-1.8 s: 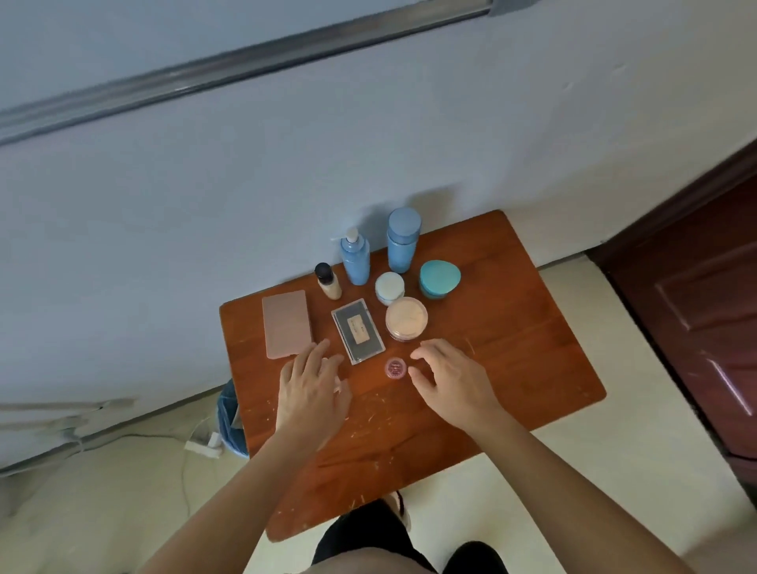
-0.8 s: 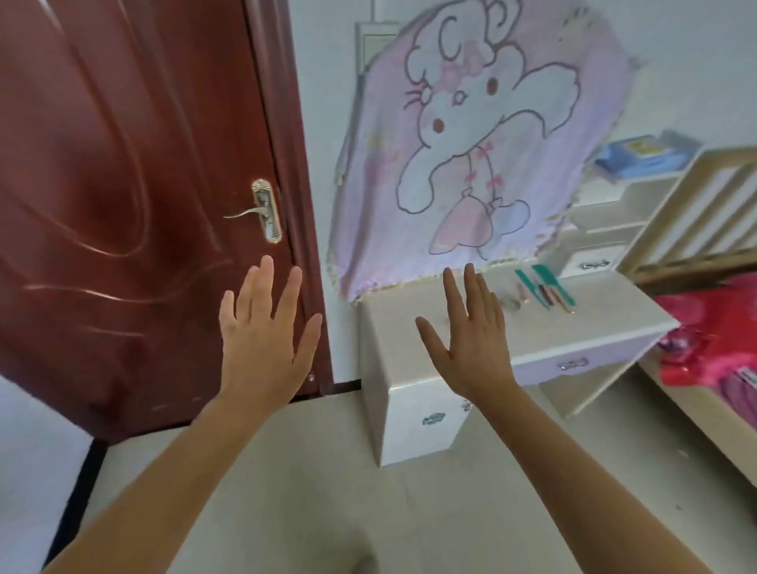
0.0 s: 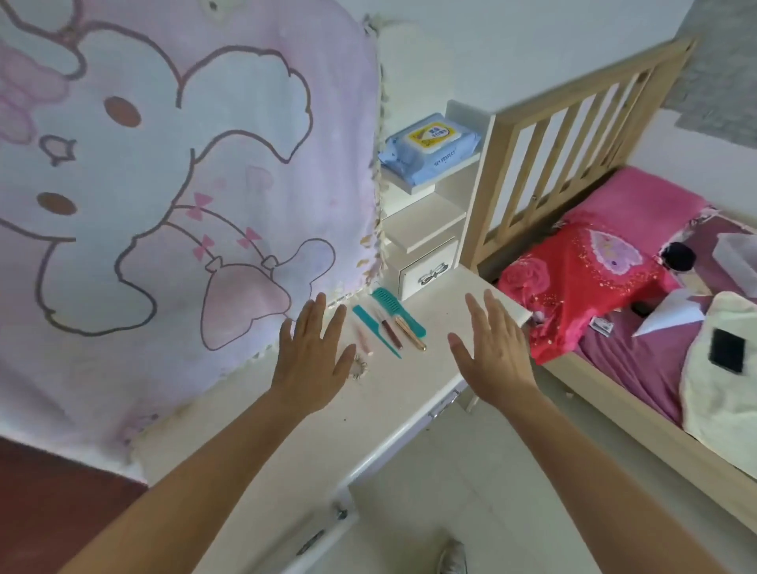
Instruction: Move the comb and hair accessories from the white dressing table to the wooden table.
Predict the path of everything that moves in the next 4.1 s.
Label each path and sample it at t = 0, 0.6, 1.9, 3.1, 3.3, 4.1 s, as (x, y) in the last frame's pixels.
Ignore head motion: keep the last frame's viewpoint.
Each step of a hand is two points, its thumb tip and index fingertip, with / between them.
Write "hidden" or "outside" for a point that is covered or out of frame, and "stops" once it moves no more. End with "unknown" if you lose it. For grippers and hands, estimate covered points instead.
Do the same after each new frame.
pale pink cosmetic tube: (363, 342) (363, 342) (317, 334) hidden hidden hidden
slim gold cosmetic tube: (410, 333) (410, 333) (370, 278) hidden hidden hidden
left hand: (352, 344)/(337, 307) (370, 343)/(352, 317) (349, 343)/(332, 327) unknown
right hand: (454, 331)/(474, 292) (422, 320)/(420, 299) (374, 292)/(359, 277) unknown

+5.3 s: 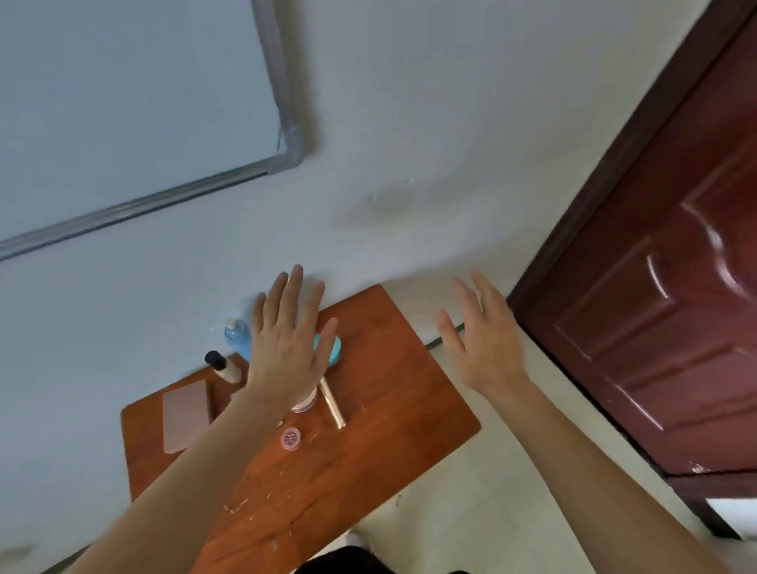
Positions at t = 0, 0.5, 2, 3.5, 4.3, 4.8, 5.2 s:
left hand: (333, 323)/(321, 288) outside unknown

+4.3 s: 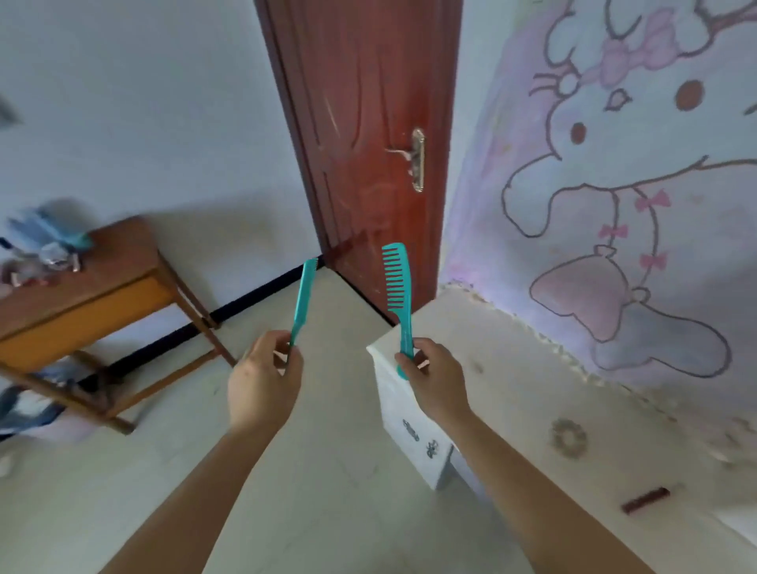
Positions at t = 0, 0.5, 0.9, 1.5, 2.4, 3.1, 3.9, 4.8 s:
teal tail comb: (300, 310) outside outside outside outside outside hidden hidden
teal wide-tooth comb: (402, 302) (85, 287) (63, 250) (60, 206) (107, 259) (115, 263) (106, 253) (106, 253)
left hand: (296, 349)/(292, 342) outside outside outside (6, 297)/outside (13, 301)/(14, 308) (101, 141)/(106, 131) (392, 304)/(420, 285)
right hand: (399, 355)/(402, 349) (74, 331)/(85, 325) (52, 279)/(52, 274) (50, 223)/(53, 216) (81, 270)/(92, 265) (81, 271)/(100, 264) (149, 157)/(166, 146) (423, 391)/(468, 384)

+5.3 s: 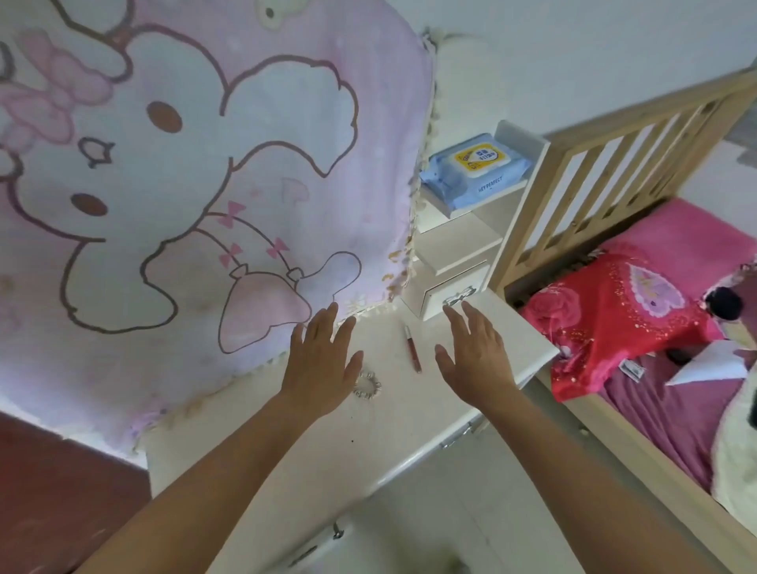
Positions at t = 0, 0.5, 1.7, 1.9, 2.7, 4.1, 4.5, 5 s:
cream scrunchie: (365, 383) (365, 383) (246, 399) outside hidden hidden hidden hidden
dark red lip gloss with silver cap: (412, 349) (412, 349) (287, 335) (155, 426) hidden hidden hidden hidden
left hand: (357, 350)/(348, 317) (376, 387)/(361, 372) (245, 412)/(247, 399) outside unknown
right hand: (440, 347)/(451, 308) (408, 352)/(401, 330) (318, 349)/(303, 350) (206, 446)/(182, 453) unknown

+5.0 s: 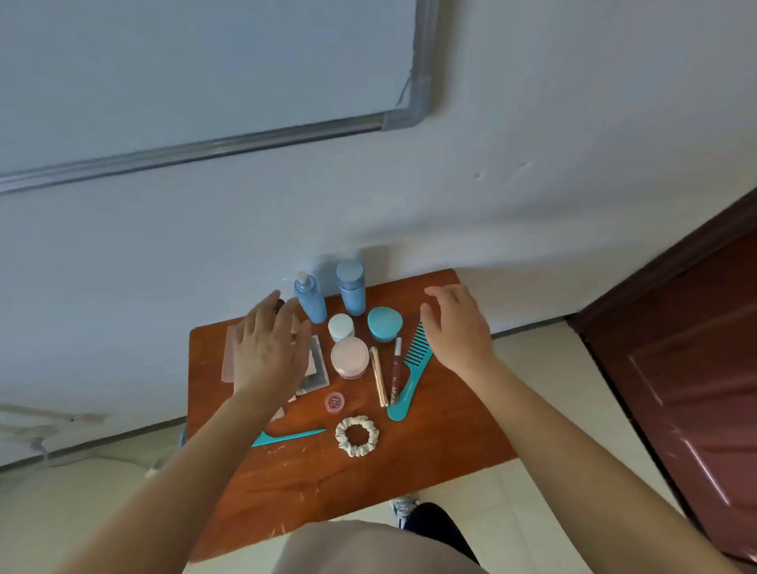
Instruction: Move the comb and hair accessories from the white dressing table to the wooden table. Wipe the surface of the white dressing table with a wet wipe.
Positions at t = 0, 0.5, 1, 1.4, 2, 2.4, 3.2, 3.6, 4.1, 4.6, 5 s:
left hand: (306, 325)/(294, 302) (714, 462)/(705, 372) unknown
right hand: (424, 304)/(429, 292) outside unknown

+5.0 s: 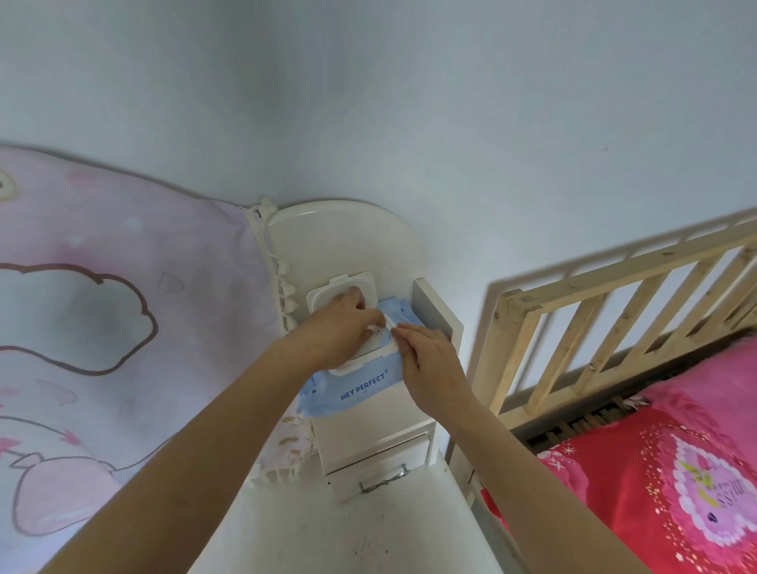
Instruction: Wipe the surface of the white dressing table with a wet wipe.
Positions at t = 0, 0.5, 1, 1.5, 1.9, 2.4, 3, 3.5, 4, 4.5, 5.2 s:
white wet wipe: hidden hidden hidden hidden hidden hidden hidden hidden hidden (358, 325) (384, 241)
left hand: (372, 327)/(382, 319) (318, 336)/(319, 340) (323, 377)/(334, 366) (324, 378)/(333, 367) (320, 369)/(330, 357) stops
right hand: (405, 338)/(394, 330) (399, 351)/(395, 334) (385, 326)/(387, 332) (350, 333)/(352, 338) (359, 336)/(365, 342) (361, 338)/(356, 341) (355, 338)/(355, 340) (357, 331)/(355, 335) (360, 323)/(356, 318) (369, 326)/(363, 315) (427, 177)/(412, 181)

